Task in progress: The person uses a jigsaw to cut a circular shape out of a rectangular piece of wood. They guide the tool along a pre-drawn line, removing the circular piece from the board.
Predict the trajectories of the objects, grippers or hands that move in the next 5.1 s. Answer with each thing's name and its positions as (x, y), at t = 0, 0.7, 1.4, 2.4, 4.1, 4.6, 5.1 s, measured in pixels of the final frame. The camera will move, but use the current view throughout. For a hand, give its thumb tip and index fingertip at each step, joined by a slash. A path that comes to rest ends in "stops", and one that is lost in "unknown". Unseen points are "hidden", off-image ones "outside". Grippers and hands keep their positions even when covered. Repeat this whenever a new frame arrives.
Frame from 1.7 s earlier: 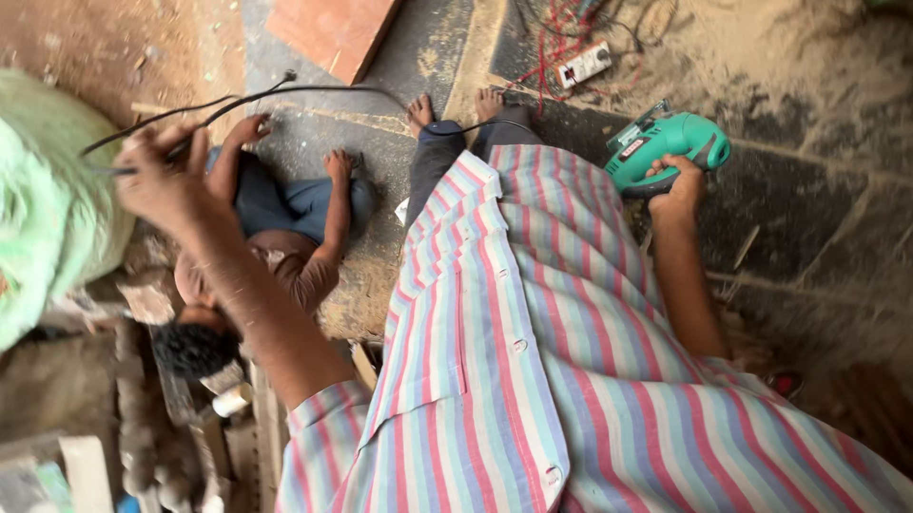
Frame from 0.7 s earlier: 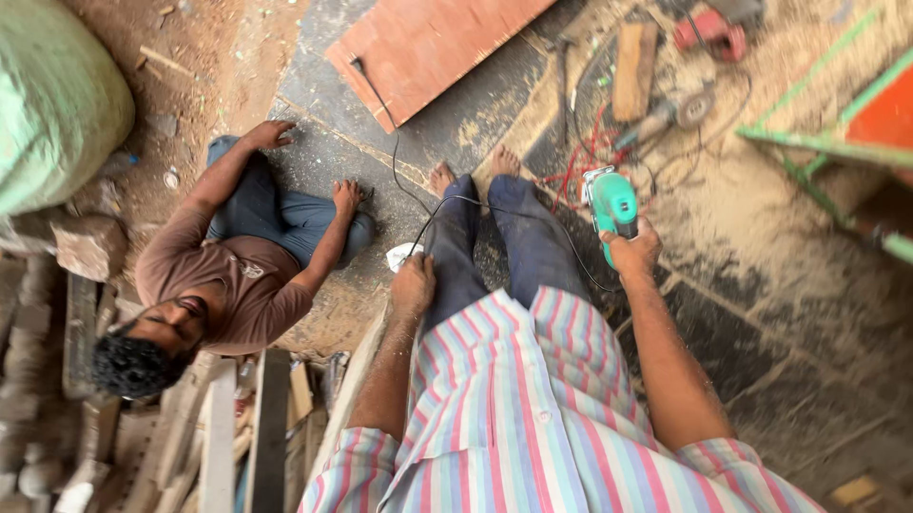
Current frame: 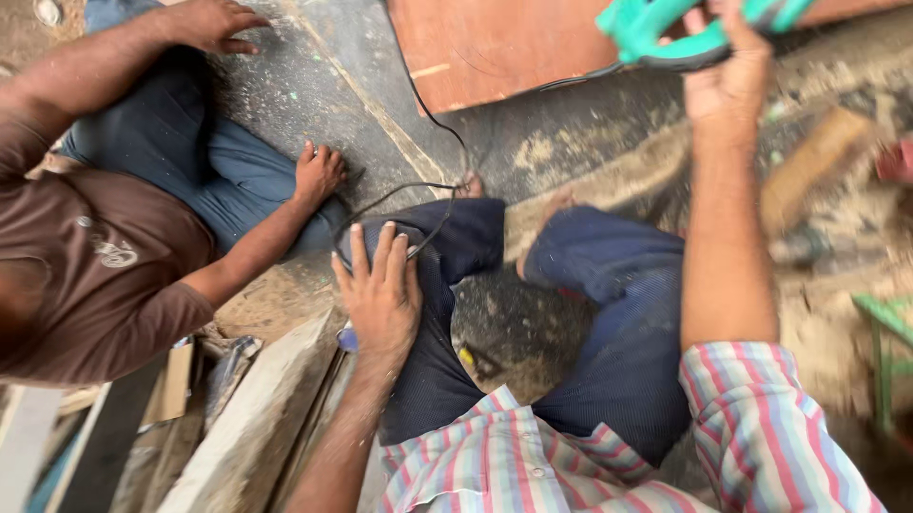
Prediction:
black power cord: (414, 192) (647, 499) outside outside (471, 337) (449, 303) (434, 296)
white and orange socket box: (702, 365) (702, 365) (702, 365) (702, 365) (702, 365) (702, 365) (732, 399)
left hand: (415, 254)/(405, 232) outside outside outside (426, 475)/(416, 432) (432, 465)/(425, 437) (418, 495)/(404, 496)
right hand: (747, 5)/outside outside/(702, 357) outside (675, 362)/(708, 354) outside (757, 480)/(765, 497) (766, 500)/(781, 496)

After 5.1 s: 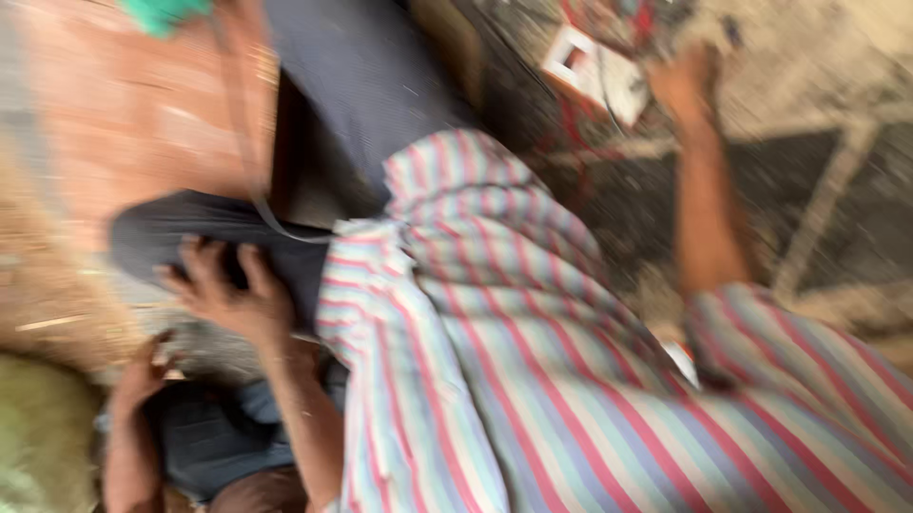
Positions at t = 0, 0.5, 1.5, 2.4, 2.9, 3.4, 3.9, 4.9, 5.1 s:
green electric jigsaw: (164, 11) (164, 11) (164, 11) hidden hidden outside (145, 57) (187, 134) (199, 139)
rectangular plywood box: (150, 107) (150, 107) (150, 107) (150, 107) (150, 107) (150, 107) (150, 107) (206, 18) (206, 19)
black power cord: (300, 235) (319, 252) (392, 226) (402, 233) (427, 202) (402, 191) stops
white and orange socket box: (596, 74) (585, 108) (585, 108) (585, 108) (585, 108) (585, 108) hidden hidden hidden
left hand: (240, 251)/(216, 247) (249, 248)/(229, 250) (251, 252)/(230, 254) (261, 261)/(239, 261) (235, 291)/(209, 292) (249, 315)/(230, 317) (247, 311)/(229, 313) (189, 268)/(226, 276) (186, 269)/(223, 281)
right hand: (649, 73)/(668, 56) (661, 29)/(667, 30) (673, 106)/(670, 99) (653, 120)/(660, 120) (557, 45)/(567, 35) outside (141, 77)/(140, 69) (208, 180)/(200, 167) (228, 182)/(216, 170)

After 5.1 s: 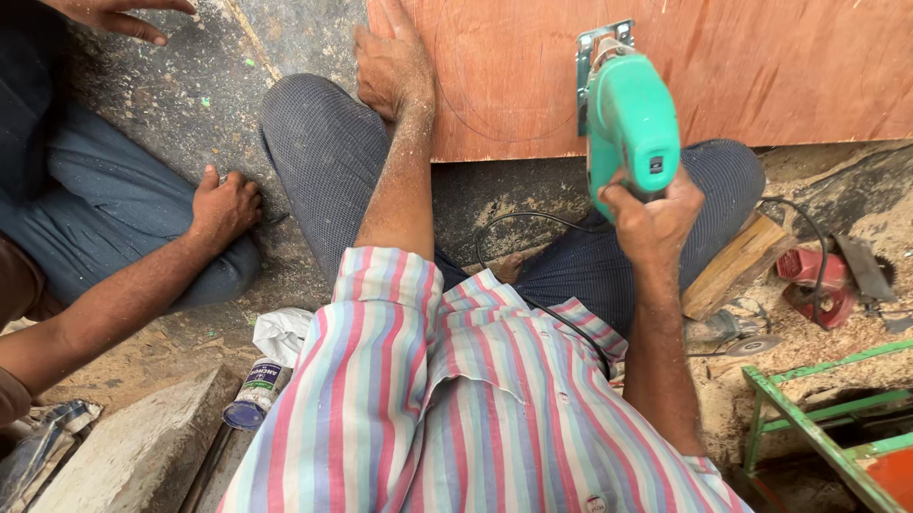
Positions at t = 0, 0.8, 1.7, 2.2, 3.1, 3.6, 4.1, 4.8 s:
green electric jigsaw: (628, 117) (612, 10) outside outside outside outside outside outside
rectangular plywood box: (678, 68) (651, 73) (619, 29) (620, 27) (623, 31) (627, 35) (639, 30) (640, 14)
left hand: outside/(352, 26) outside/(407, 51) outside/(408, 37) outside/(409, 41) outside/(412, 20) outside/(407, 10) outside/(406, 13) outside/(406, 5)
right hand: (615, 182)/(625, 167) (583, 82)/(600, 86) (601, 85)/(614, 88) (620, 97)/(628, 85) (649, 90)/(661, 66) (662, 92)/(675, 62) (672, 86)/(691, 61) (676, 69)/(696, 38)

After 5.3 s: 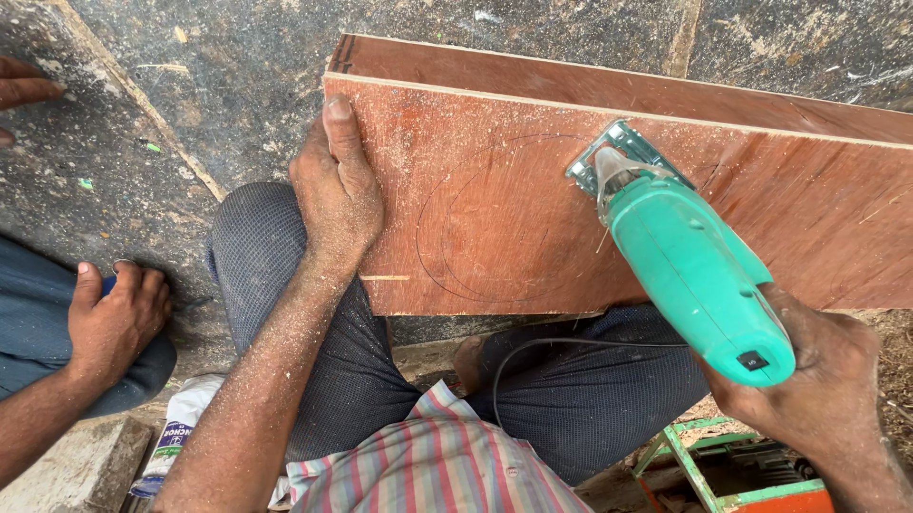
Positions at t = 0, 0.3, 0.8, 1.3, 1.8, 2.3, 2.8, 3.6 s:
green electric jigsaw: (685, 264) (686, 259) (683, 255) (680, 252) (680, 241) (675, 238) (681, 235) (681, 214)
rectangular plywood box: (656, 207) (651, 207) (646, 212) (647, 213) (629, 222) (609, 232) (601, 233) (584, 224)
left hand: (336, 110)/(360, 113) (338, 114)/(364, 114) (343, 115)/(358, 97) (344, 115)/(363, 99) (347, 113)/(364, 102) (359, 117)/(366, 102) (373, 111)/(352, 92) (377, 106)/(356, 91)
right hand: (700, 344)/(728, 302) (702, 348)/(733, 306) (710, 338)/(734, 306) (707, 332)/(730, 297) (710, 316)/(729, 284) (710, 301)/(732, 277) (726, 298)/(732, 262) (730, 279)/(729, 240)

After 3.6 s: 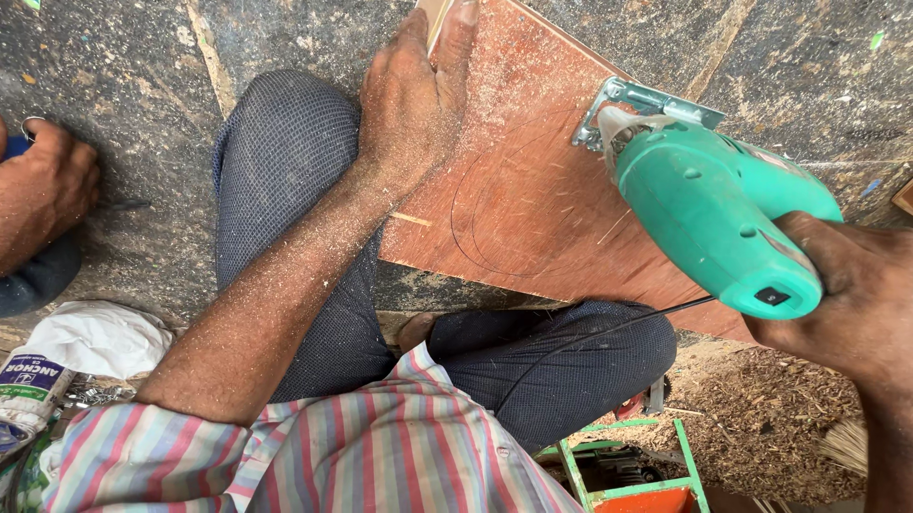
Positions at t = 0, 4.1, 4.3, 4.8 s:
green electric jigsaw: (716, 202) (501, 274) (517, 282) (516, 443)
rectangular plywood box: (621, 200) (589, 211) (599, 207) (615, 214)
left hand: (457, 28)/(416, 14) outside/(457, 0) outside outside
right hand: (749, 265)/(757, 230) (693, 207)/(688, 162) (698, 192)/(680, 126) (768, 247)/(761, 198)

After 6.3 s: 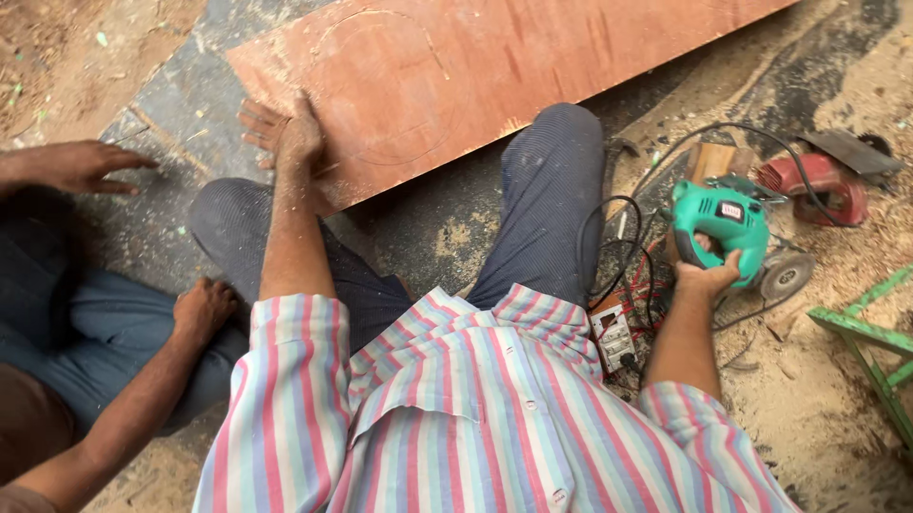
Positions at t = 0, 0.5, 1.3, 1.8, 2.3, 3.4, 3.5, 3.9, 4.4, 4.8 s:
green electric jigsaw: (720, 228) (634, 180) stops
rectangular plywood box: (492, 64) (490, 35) (427, 57) (393, 78) (386, 91) (429, 29) stops
left hand: (300, 93)/(243, 104) (293, 75)/(231, 78) (294, 107)/(243, 102) (272, 148)/(225, 162) (339, 185)/(319, 212) (472, 140)/(471, 150) (435, 153)/(434, 155) (377, 207)/(365, 157) (384, 230)/(385, 197) (392, 192)/(388, 169)
right hand: (740, 236)/(716, 224) (707, 151)/(734, 152) (461, 92)/(483, 90) (429, 107)/(454, 97) (424, 75)/(439, 44) (562, 220)/(562, 221) (552, 225)/(556, 223) (531, 214)/(546, 210) (577, 182)/(581, 177) (625, 352)/(616, 366)

